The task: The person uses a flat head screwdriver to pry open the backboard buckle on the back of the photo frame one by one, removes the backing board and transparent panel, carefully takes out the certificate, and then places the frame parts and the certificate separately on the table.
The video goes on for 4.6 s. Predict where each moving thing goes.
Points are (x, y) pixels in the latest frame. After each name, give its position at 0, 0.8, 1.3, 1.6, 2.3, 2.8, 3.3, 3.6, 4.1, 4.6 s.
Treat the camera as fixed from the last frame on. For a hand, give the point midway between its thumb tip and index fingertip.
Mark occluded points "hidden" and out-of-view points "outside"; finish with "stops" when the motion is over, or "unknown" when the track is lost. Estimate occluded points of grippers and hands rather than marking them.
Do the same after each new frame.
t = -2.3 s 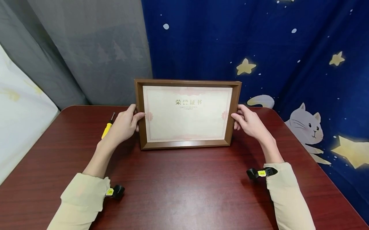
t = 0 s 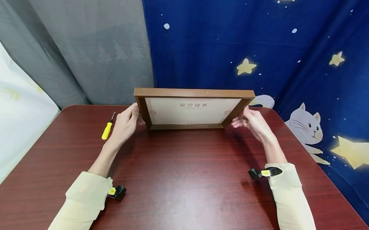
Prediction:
wooden photo frame: (191, 110) (191, 117) (191, 128) (191, 132) (190, 135) (190, 138) (190, 141) stops
left hand: (138, 109) (139, 117) (139, 122) (142, 129) (143, 136) (144, 140) (145, 145) (144, 146) (141, 131) (127, 120)
right hand: (235, 110) (236, 117) (231, 127) (230, 132) (227, 135) (227, 139) (228, 143) (227, 143) (225, 139) (225, 139)

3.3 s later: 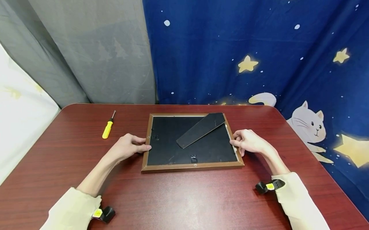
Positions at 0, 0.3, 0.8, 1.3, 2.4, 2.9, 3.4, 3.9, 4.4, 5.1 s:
yellow-handled screwdriver: (109, 125) (109, 125) (109, 125) hidden (109, 125) (111, 126) (115, 124) (123, 119) (139, 120) (170, 128)
left hand: (145, 145) (145, 145) (141, 131) (127, 119) (102, 130) (104, 133) (106, 128) (115, 120) (132, 122) (164, 130)

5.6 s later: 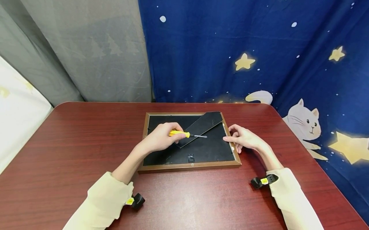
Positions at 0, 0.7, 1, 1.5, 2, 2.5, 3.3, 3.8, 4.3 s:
yellow-handled screwdriver: (186, 135) (205, 147) (210, 148) (216, 149) (218, 147) (222, 144) (231, 138) (238, 136) (245, 134)
left hand: (180, 137) (199, 148) (204, 149) (210, 150) (212, 147) (220, 144) (230, 138) (238, 137) (244, 136)
right hand: (223, 136) (223, 136) (223, 136) (223, 136) (223, 136) (223, 136) (225, 135) (226, 138) (232, 142)

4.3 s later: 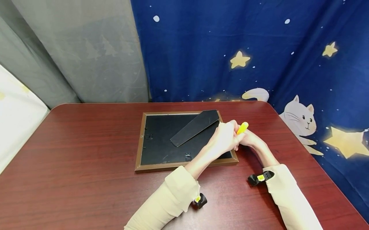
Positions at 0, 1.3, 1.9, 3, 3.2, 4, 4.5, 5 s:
yellow-handled screwdriver: (240, 132) (224, 136) (218, 120) (197, 119) (199, 119) (209, 121) (211, 121) (211, 119)
left hand: (239, 134) (224, 137) (217, 119) (194, 116) (196, 117) (206, 120) (208, 119) (209, 118)
right hand: (228, 140) (223, 134) stops

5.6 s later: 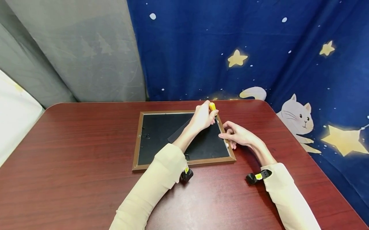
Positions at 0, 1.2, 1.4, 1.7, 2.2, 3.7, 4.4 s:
yellow-handled screwdriver: (214, 111) (224, 109) (222, 110) (219, 109) (211, 107) (200, 131) (206, 135)
left hand: (213, 111) (222, 110) (221, 111) (218, 109) (209, 105) (198, 126) (204, 130)

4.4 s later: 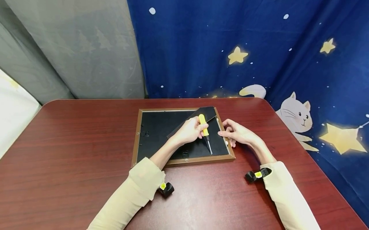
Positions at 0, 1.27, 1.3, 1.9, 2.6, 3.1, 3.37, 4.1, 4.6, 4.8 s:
yellow-handled screwdriver: (205, 132) (209, 134) (209, 134) (210, 133) (213, 136) (216, 142) (216, 143) (209, 138) (207, 127) (194, 114)
left hand: (203, 127) (207, 128) (207, 128) (209, 127) (213, 134) (216, 143) (215, 145) (208, 135) (203, 123) (192, 109)

